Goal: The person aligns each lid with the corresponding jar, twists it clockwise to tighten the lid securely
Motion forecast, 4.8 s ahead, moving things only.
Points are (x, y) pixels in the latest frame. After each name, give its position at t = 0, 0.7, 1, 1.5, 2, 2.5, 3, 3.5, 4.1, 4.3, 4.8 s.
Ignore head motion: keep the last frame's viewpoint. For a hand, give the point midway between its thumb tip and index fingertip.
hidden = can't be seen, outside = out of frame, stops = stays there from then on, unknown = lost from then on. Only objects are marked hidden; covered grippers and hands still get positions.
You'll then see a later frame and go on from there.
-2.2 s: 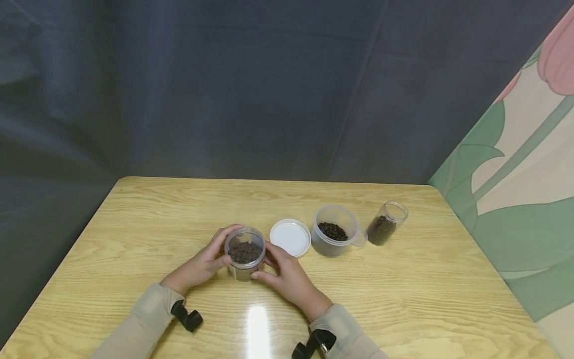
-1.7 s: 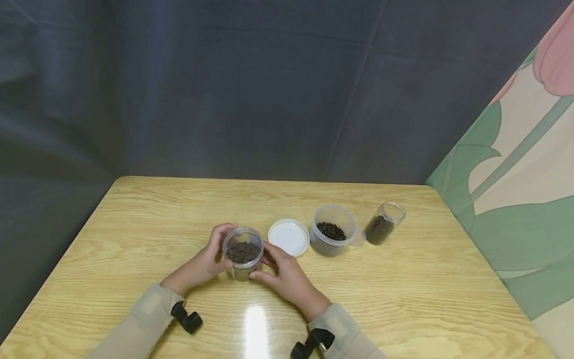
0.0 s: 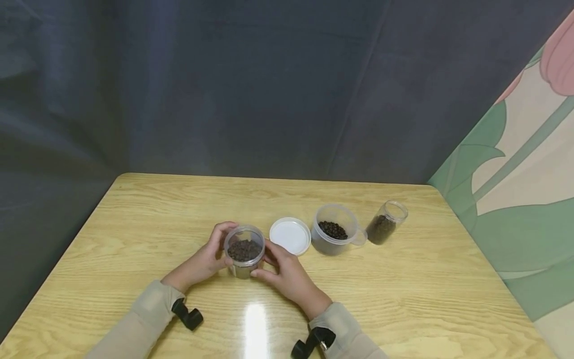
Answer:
clear jar of coffee beans with red label: (244, 255) (244, 255) (244, 255) (245, 256) (245, 255) (243, 255) (244, 255) (242, 248) (237, 238) (235, 235) (232, 230)
wide transparent screw lid: (244, 244) (244, 245) (244, 244) (245, 245) (245, 244) (243, 245) (244, 244) (242, 237) (237, 227) (235, 224) (231, 219)
left hand: (242, 239) (242, 236) (244, 240) (245, 239) (245, 239) (243, 238) (241, 239) (241, 234) (234, 224) (231, 221) (226, 216)
right hand: (260, 256) (260, 255) (260, 255) (259, 256) (259, 256) (260, 256) (259, 254) (256, 248) (251, 239) (250, 235) (247, 230)

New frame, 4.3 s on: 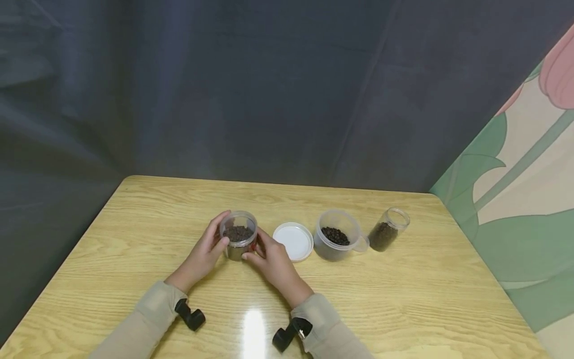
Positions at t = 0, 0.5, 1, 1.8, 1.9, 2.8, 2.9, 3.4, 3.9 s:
left hand: (235, 224) (229, 219) (227, 217) (225, 216) (225, 217) (224, 222) (225, 223) (227, 228) (240, 237)
right hand: (253, 239) (250, 233) (248, 231) (248, 230) (248, 230) (262, 231) (266, 231) (297, 235) (334, 234)

